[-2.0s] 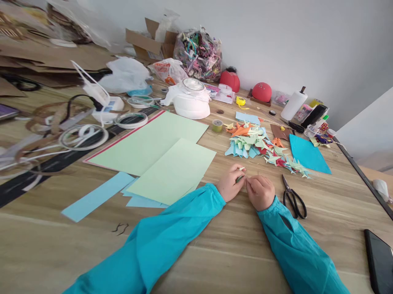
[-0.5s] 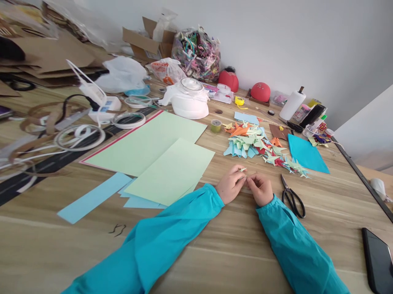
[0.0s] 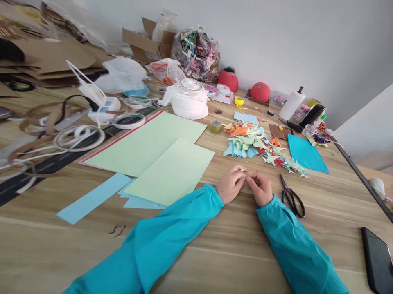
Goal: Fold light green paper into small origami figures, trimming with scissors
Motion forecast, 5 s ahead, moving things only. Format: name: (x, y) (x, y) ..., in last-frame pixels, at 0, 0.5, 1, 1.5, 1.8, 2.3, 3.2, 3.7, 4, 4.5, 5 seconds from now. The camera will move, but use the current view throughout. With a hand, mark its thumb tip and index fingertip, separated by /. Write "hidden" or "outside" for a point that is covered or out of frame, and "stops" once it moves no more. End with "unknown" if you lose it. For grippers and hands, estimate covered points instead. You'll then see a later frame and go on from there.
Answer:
right hand: (247, 177)/(246, 181) (245, 178)/(244, 181) (245, 178)/(245, 182) (247, 178)/(245, 179) (247, 178)/(245, 179) (247, 179)/(244, 180) (246, 183)/(240, 175) (249, 175)/(245, 181) (248, 175)/(245, 182) (248, 175)/(245, 185) (248, 176)/(247, 181)

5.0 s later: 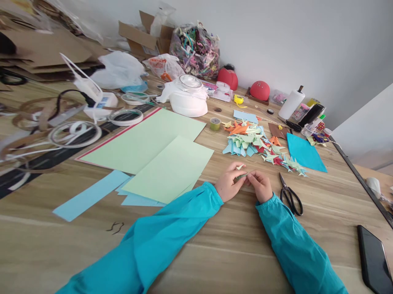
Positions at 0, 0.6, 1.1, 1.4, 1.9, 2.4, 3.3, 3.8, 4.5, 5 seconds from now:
light green origami figure: (241, 174) (240, 173) (237, 173) (237, 173) (238, 174) (240, 168) (250, 178) (251, 179) (252, 180) (254, 181)
left hand: (245, 176)/(249, 176) (244, 175)/(247, 177) (243, 173)/(244, 177) (241, 173)/(241, 177) (241, 168)/(243, 170) (242, 168)/(242, 165) (246, 177)/(248, 171) (245, 179)/(250, 176) (246, 178)/(251, 175) (249, 180)/(252, 176)
right hand: (248, 174)/(246, 180) (246, 176)/(246, 180) (244, 177)/(244, 180) (245, 177)/(244, 180) (236, 186)/(240, 184) (247, 174)/(245, 176) (257, 170)/(257, 176) stops

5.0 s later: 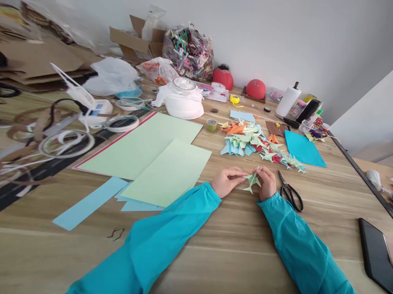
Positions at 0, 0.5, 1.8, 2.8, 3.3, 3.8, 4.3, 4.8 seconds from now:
light green origami figure: (252, 180) (253, 180) (249, 180) (247, 181) (246, 176) (239, 174) (236, 174) (236, 178)
right hand: (256, 170)/(255, 173) (257, 169)/(255, 171) (253, 169)/(250, 174) (250, 170)/(248, 173) (252, 169)/(252, 171) (243, 179)/(244, 178) stops

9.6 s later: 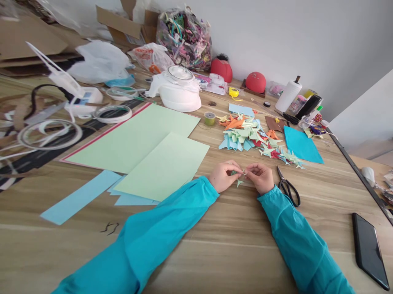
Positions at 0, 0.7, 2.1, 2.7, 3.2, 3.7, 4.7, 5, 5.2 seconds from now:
light green origami figure: (238, 175) (238, 175) (237, 175) (234, 175) (234, 174) (234, 176) (239, 167) stops
left hand: (242, 174)/(244, 175) (241, 171)/(243, 172) (241, 170)/(242, 170) (242, 175)/(244, 175) (241, 173)/(242, 172) (242, 177)/(241, 174) (242, 176)/(245, 157) (244, 173)/(244, 172) (244, 171)/(243, 171)
right hand: (243, 172)/(247, 169) (244, 170)/(242, 171) (244, 174)/(238, 169) (245, 173)/(242, 170) (244, 177)/(244, 170) (240, 184)/(238, 177) (241, 177)/(244, 175) stops

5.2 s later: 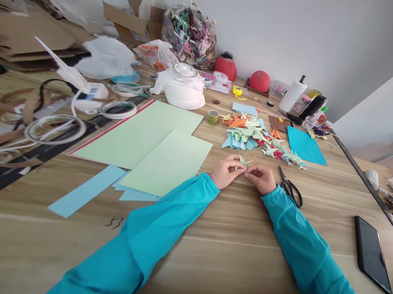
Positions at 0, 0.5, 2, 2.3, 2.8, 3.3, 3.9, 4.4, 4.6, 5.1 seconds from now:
right hand: (243, 176)/(246, 174) (244, 174)/(245, 173) (245, 172)/(247, 172) (246, 173)/(248, 170) (246, 172)/(246, 171) (246, 173)/(246, 171) (246, 171)/(247, 171) (247, 171)/(248, 165) (246, 172)/(247, 167) (246, 172)/(247, 168)

